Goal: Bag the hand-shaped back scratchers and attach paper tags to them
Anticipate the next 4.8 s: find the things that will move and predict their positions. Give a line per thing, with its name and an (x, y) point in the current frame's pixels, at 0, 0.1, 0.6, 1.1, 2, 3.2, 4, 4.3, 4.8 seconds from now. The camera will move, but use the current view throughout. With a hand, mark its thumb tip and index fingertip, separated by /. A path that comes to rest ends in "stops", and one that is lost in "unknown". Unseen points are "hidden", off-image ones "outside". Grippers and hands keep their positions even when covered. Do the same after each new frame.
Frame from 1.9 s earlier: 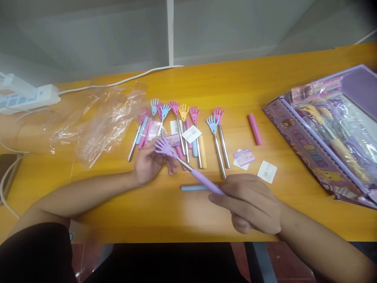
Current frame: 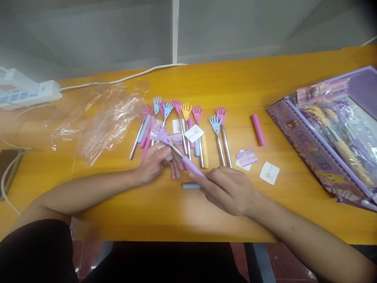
clear plastic bag: (162, 141) (163, 141) (167, 147) (172, 145) (179, 151) (179, 149) (177, 149) (175, 149) (171, 143)
left hand: (173, 147)/(179, 157) (174, 146)/(178, 160) (190, 168)/(187, 175) (194, 179)/(189, 186) (190, 214)/(188, 214) (190, 204)/(187, 214) (191, 184)/(194, 183) (194, 187)/(194, 187) (194, 193)/(194, 188)
right hand: (204, 184)/(191, 175) (205, 184)/(193, 174) (200, 194)/(189, 176) (199, 200)/(198, 194) (199, 199)/(195, 195) (203, 201)/(198, 201) (203, 194)/(196, 191) (196, 189)/(193, 188) (194, 187)/(197, 188)

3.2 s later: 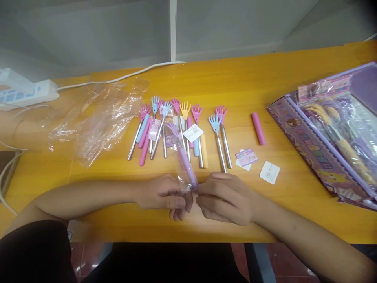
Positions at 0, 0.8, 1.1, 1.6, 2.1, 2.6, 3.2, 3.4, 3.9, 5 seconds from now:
purple hand-shaped back scratcher: (183, 155) (181, 157) (180, 156) (180, 158) (181, 164) (179, 156) (178, 157) (178, 157) (177, 164) (180, 158)
clear plastic bag: (178, 149) (176, 149) (174, 149) (170, 143) (172, 148) (171, 146) (167, 143) (167, 143) (166, 147) (173, 142)
left hand: (189, 206)/(186, 215) (190, 185)/(193, 184) (193, 188)/(193, 187) (193, 194)/(194, 189) (194, 200)/(197, 196) (192, 187)/(195, 184) (195, 192)/(194, 187) (195, 192)/(194, 189) (194, 196)/(199, 195) (193, 195)/(207, 171)
right hand: (203, 202)/(197, 202) (202, 195)/(195, 192) (195, 190)/(192, 189) (193, 187)/(197, 188) (195, 183)/(199, 186) (198, 189)/(195, 187) (197, 186)/(191, 186) (194, 185)/(191, 182) (190, 190)/(206, 191) (193, 191)/(202, 195)

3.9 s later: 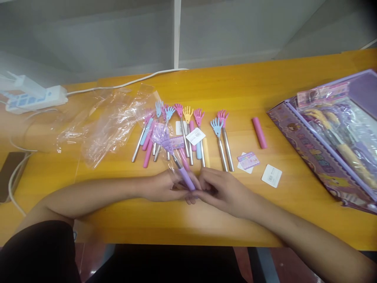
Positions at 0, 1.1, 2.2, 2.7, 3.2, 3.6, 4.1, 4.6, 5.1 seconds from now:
purple hand-shaped back scratcher: (180, 166) (184, 160) (197, 153) (201, 150) (201, 148) (196, 152) (196, 154) (194, 156) (190, 154)
clear plastic bag: (169, 149) (176, 145) (198, 126) (206, 122) (206, 120) (201, 123) (198, 123) (194, 126) (184, 131)
left hand: (198, 198)/(202, 197) (196, 197)/(210, 174) (194, 189)/(180, 173) (191, 198)/(195, 180) (196, 195)/(191, 190) (193, 193)/(186, 194) (193, 196)/(183, 194) (190, 192)/(174, 193) (190, 186)/(186, 190)
right hand: (193, 193)/(208, 193) (197, 193)/(205, 197) (200, 190)/(200, 194) (201, 187)/(204, 191) (199, 188)/(203, 191) (198, 191)/(200, 194) (198, 192)/(201, 194) (199, 192)/(201, 195) (205, 165)/(204, 149)

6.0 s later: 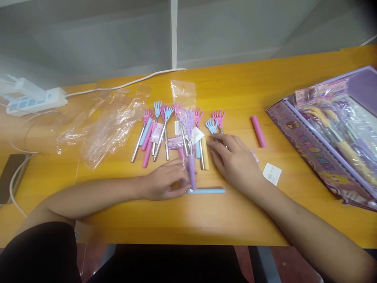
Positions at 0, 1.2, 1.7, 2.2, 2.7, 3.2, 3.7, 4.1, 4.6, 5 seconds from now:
purple hand-shaped back scratcher: (191, 154) (195, 155) (195, 157) (202, 171) (201, 172) (198, 175) (201, 181) (206, 183) (206, 177) (198, 196)
clear plastic bag: (188, 135) (194, 138) (195, 140) (206, 151) (204, 156) (199, 160) (203, 165) (205, 168) (207, 163) (195, 188)
white and pink paper tag: (197, 135) hidden hidden (234, 148) (218, 163) (212, 166) (218, 167) (220, 170) (223, 166) (207, 181)
light blue handle tube: (207, 191) (207, 191) (207, 191) (207, 191) (207, 191) (207, 191) (210, 183) (212, 181) (205, 170) hidden
left hand: (190, 186)/(185, 189) (189, 189)/(184, 193) (189, 189)/(185, 193) (188, 203)/(187, 208) (188, 207)/(189, 212) (190, 197)/(196, 208) (190, 200)/(199, 200) (189, 221)/(211, 210) (192, 205)/(208, 191) (183, 168)/(193, 151)
right hand: (213, 151)/(207, 144) (197, 168)/(191, 154) (203, 159)/(197, 139) (236, 141)/(229, 143) (221, 156)/(211, 155) (216, 164)/(205, 159) (219, 159)/(209, 152) (220, 160)/(210, 154) (223, 155)/(213, 149) (206, 173)/(193, 170)

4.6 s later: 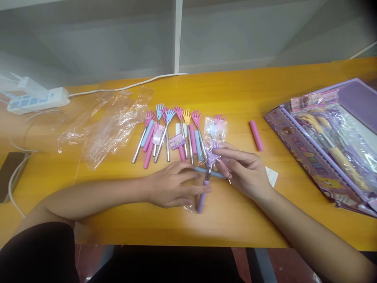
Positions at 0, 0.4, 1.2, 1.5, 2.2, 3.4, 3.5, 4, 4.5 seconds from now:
purple hand-shaped back scratcher: (207, 178) (199, 196) (197, 216) (196, 217) (198, 214) (199, 214) (199, 214) (199, 219) (205, 222)
clear plastic bag: (207, 165) (196, 189) (194, 209) (193, 210) (196, 207) (197, 206) (197, 206) (197, 214) (203, 217)
white and pink paper tag: (223, 168) (207, 182) (206, 191) (207, 192) hidden hidden hidden hidden hidden
light blue handle tube: (206, 171) hidden hidden hidden hidden (199, 168) stops
left hand: (192, 206)/(208, 192) (185, 169)/(194, 153) (187, 172)/(193, 165) (189, 170)/(190, 164) (185, 171)/(195, 163) (184, 166)/(189, 164) (185, 166)/(190, 164) (193, 182)/(196, 172) (193, 183)/(197, 175)
right hand: (223, 158)/(214, 151) (207, 174)/(195, 172) (204, 182)/(187, 178) (205, 182)/(188, 181) (207, 178)/(192, 177) (208, 178)/(194, 178) (208, 178)/(195, 178) (210, 186)/(192, 186) (211, 189)/(195, 192)

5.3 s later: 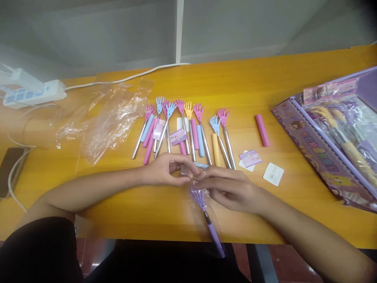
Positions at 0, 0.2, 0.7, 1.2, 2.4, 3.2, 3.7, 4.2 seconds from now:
purple hand-shaped back scratcher: (208, 220) (208, 220) (208, 219) (208, 219) (209, 211) (208, 211) (207, 213) (205, 219)
clear plastic bag: (205, 214) (205, 214) (206, 213) (206, 213) (206, 204) (205, 204) (205, 206) (202, 213)
left hand: (193, 182)/(198, 176) (191, 180)/(198, 174) (192, 181)/(192, 172) (191, 186)/(194, 174) (189, 172)/(194, 166) (191, 170)/(195, 166) (191, 168)/(191, 165) (190, 166)/(186, 170)
right hand: (211, 186)/(194, 190) (211, 186)/(194, 190) (213, 185)/(197, 188) (212, 185)/(196, 188) (216, 172)/(201, 175) (215, 174)/(200, 176) (215, 177)/(198, 178) (211, 183)/(195, 186)

